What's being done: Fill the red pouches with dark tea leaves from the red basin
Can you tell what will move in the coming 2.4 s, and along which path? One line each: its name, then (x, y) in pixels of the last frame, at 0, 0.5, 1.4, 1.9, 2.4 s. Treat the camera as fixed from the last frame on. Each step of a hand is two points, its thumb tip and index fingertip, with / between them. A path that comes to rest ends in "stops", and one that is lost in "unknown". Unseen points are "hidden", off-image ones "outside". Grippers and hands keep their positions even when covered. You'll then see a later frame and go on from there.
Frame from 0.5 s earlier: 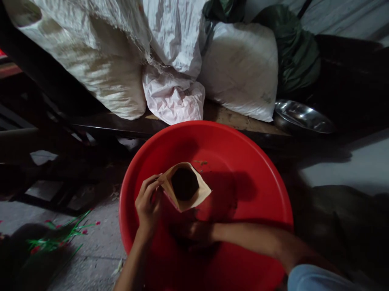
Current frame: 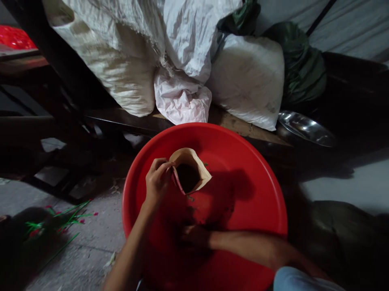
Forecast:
red pouch with kraft paper lining: (189, 172) (190, 166) (189, 164) (191, 163) (176, 176)
left hand: (170, 167)/(175, 164) (172, 159)/(178, 157) (172, 157)/(176, 155) (173, 157)/(177, 155) (151, 170)/(156, 170)
right hand: (182, 253)/(182, 246) (187, 226)/(194, 230) (216, 139)/(210, 146) (207, 208)/(205, 195) (214, 182)/(213, 174)

